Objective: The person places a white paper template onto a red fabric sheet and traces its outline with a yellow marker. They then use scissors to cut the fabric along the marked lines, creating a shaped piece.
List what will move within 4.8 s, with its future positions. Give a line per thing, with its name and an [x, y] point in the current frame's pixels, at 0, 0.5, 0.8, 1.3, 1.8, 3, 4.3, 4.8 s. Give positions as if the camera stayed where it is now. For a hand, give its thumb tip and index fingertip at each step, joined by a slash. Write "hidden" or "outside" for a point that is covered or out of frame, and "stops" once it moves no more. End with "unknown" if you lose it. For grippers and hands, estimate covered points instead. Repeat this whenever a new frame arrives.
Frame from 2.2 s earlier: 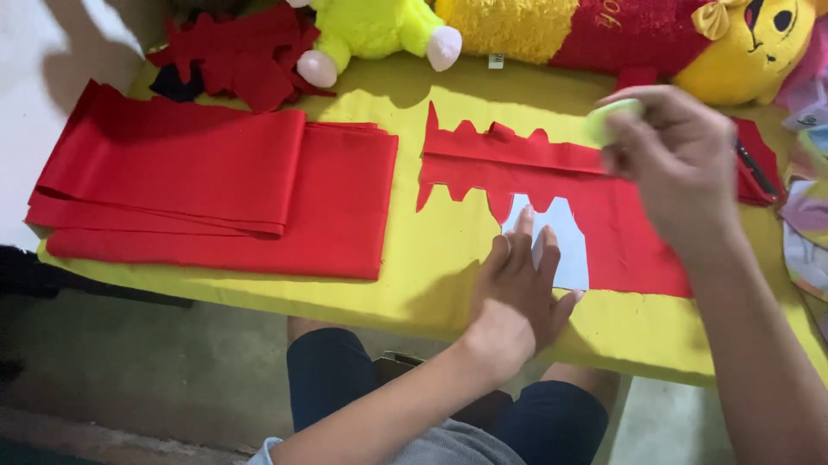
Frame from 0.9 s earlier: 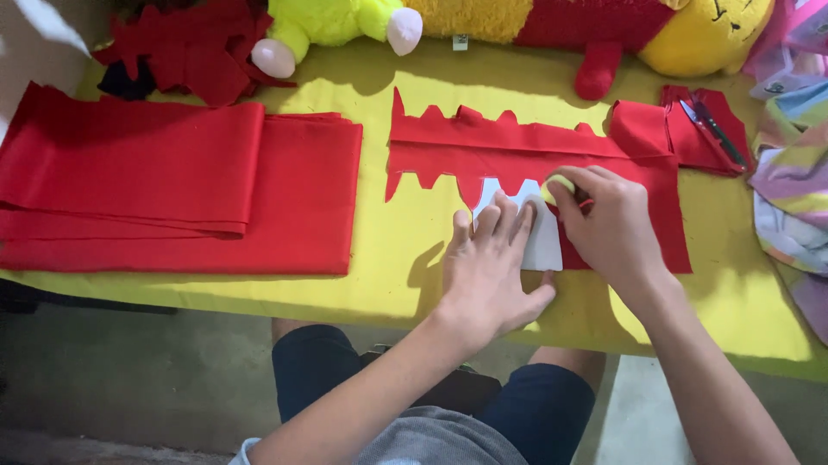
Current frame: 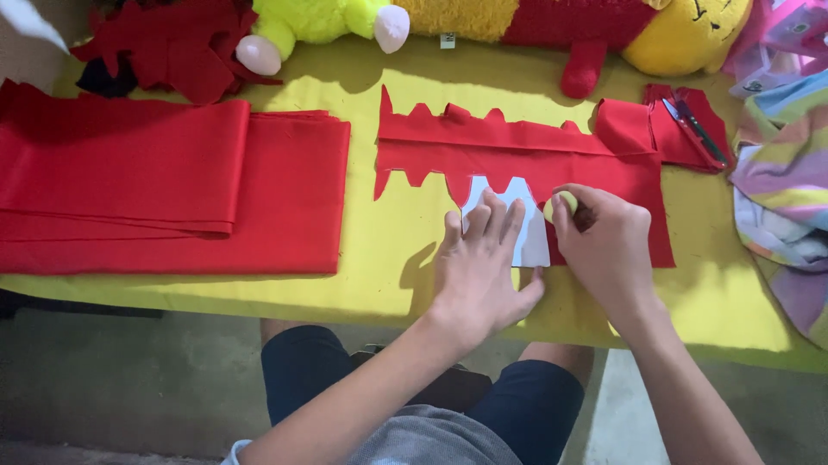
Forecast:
yellow tailor's chalk: [560, 205] [570, 248] [566, 184] [535, 166] [523, 165] [511, 182] [494, 150] [534, 184]
right hand: [562, 195]/[556, 190] [562, 247]/[558, 236] [566, 178]/[558, 172] [533, 163]/[530, 152] [515, 165]/[509, 156] [530, 193]/[505, 176] [496, 149]/[491, 149] [597, 203]/[583, 211]

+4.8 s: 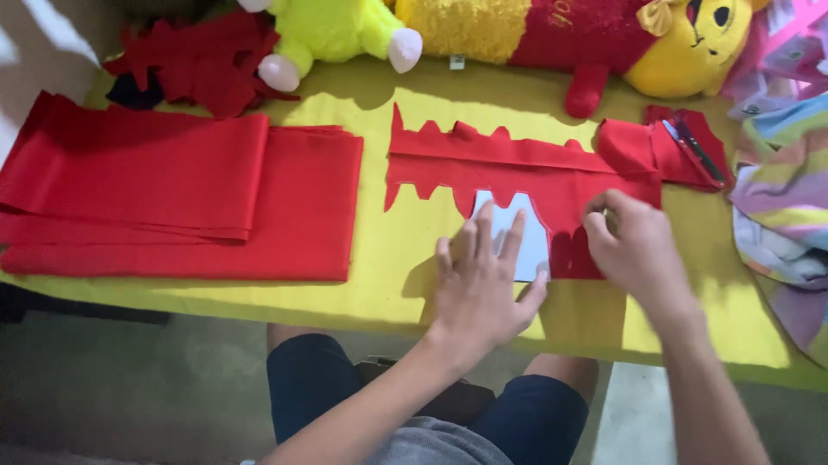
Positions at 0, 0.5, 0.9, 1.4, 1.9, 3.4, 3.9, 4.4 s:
white paper template: [510, 235] [511, 236] [500, 228] [560, 206] [690, 154] [708, 142] [697, 139] [690, 146]
yellow tailor's chalk: [537, 198] [582, 236] [574, 236] hidden hidden hidden hidden hidden
small black scissors: [695, 150] [695, 150] [695, 150] [695, 150] [712, 154] [698, 146] [698, 142] [680, 145]
left hand: [546, 273]/[521, 209] [538, 271]/[504, 215] [529, 266]/[498, 207] [530, 206]/[512, 178] [678, 151]/[667, 147] [683, 193]/[689, 159] [690, 185]/[700, 140] [469, 200]/[471, 176]
right hand: [597, 217]/[583, 225] [537, 240]/[543, 237] [529, 239]/[531, 238] [612, 188]/[604, 200] [698, 167]/[709, 163] [736, 175]/[766, 132] [717, 144]/[722, 136] [656, 160]/[677, 155]

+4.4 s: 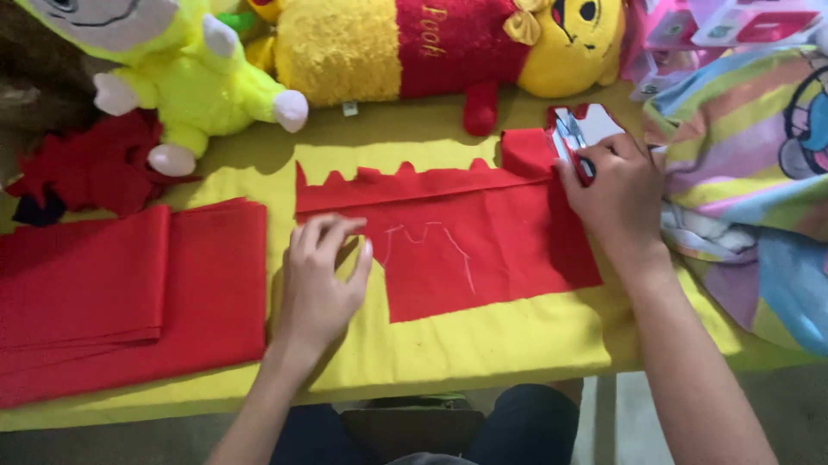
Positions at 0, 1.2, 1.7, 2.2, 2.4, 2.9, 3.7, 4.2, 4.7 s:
red fabric sheet with jagged edges: [455, 232] [455, 232] [427, 242] [417, 237] [402, 216] [384, 213] [400, 207] [403, 211] [399, 214]
small black scissors: [574, 146] [465, 227] [441, 220] [445, 209] [450, 179] [435, 172] [450, 267] [451, 275] [449, 279]
left hand: [365, 250]/[365, 225] [377, 324]/[360, 267] [370, 321]/[336, 266] [367, 306]/[332, 269] [379, 267]/[276, 196] [372, 248]/[266, 186] [386, 242]/[387, 217] [411, 251]/[393, 218] [408, 253]/[404, 226]
right hand: [560, 162]/[578, 154] [445, 242]/[448, 217] [444, 226]/[455, 215] [427, 204]/[437, 199] [430, 172]/[434, 167] [414, 163]/[421, 154] [445, 254]/[428, 229] [448, 260]/[431, 229] [442, 264]/[428, 231]

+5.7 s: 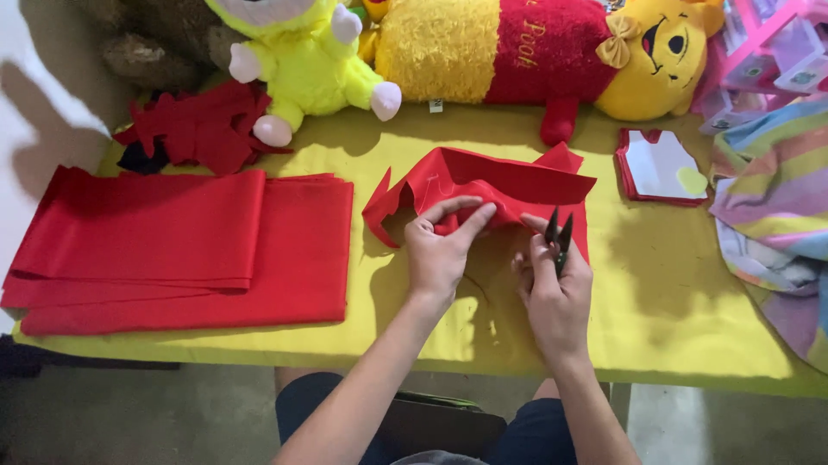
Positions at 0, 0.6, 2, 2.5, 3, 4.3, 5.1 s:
small black scissors: [558, 248] [518, 237] stops
left hand: [493, 206]/[479, 198] [498, 204]/[480, 189] [505, 221]/[491, 201] stops
right hand: [543, 238]/[524, 216] [530, 232]/[506, 271] [522, 241]/[506, 272] [519, 238]/[510, 279] stops

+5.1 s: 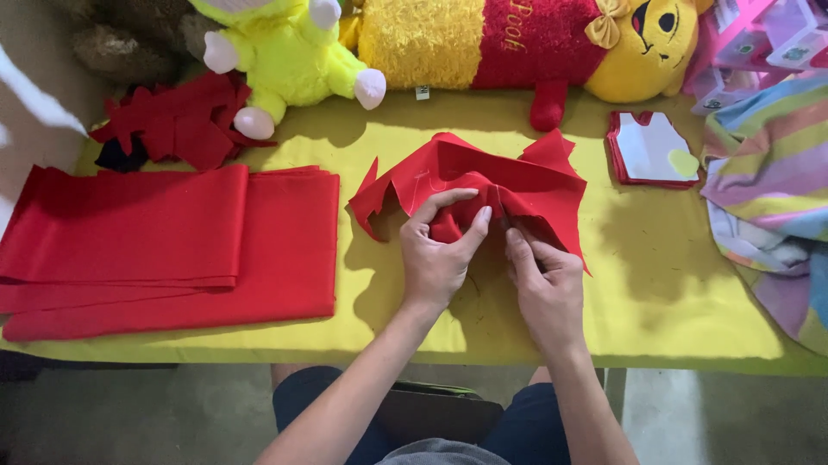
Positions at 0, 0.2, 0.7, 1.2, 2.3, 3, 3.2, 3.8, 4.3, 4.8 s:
red fabric sheet with jagged edges: [479, 181] [479, 181] [476, 200] [472, 199] [481, 113] [485, 118] [484, 117] [486, 120] [485, 123] [485, 131]
small black scissors: [503, 222] [505, 220] [497, 241] [537, 238] [525, 170] [514, 183] [512, 181] [511, 182] [510, 184] [507, 174]
left hand: [494, 212]/[478, 192] [495, 210]/[478, 191] [485, 233]/[468, 211] [469, 224]/[464, 214] [466, 156]/[477, 130] [494, 157]/[467, 145] [489, 154]/[461, 142] stops
right hand: [509, 224]/[501, 267] [510, 228]/[502, 268] [498, 241]/[491, 291] [508, 224]/[510, 242] [510, 183]/[508, 189] [518, 169]/[503, 199] stops

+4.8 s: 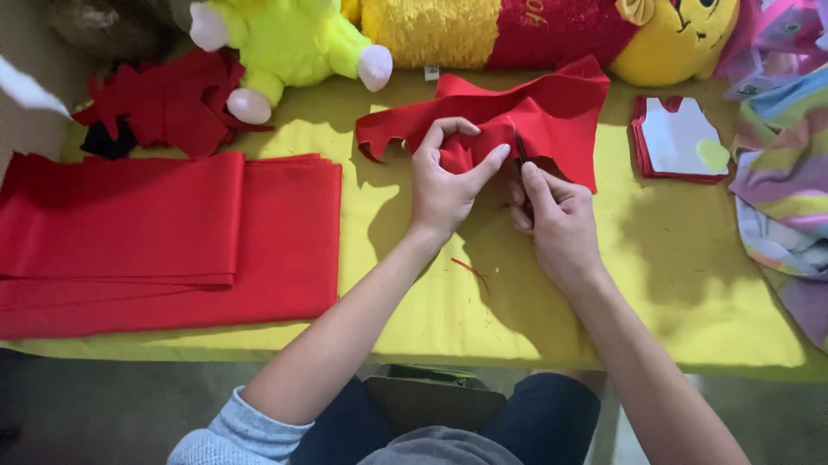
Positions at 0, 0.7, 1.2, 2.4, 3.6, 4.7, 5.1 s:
left hand: [506, 146]/[475, 129] [514, 152]/[481, 132] [516, 152]/[483, 133] [522, 161]/[489, 140] [484, 133]/[454, 109] [508, 144]/[488, 121] [511, 152]/[494, 127]

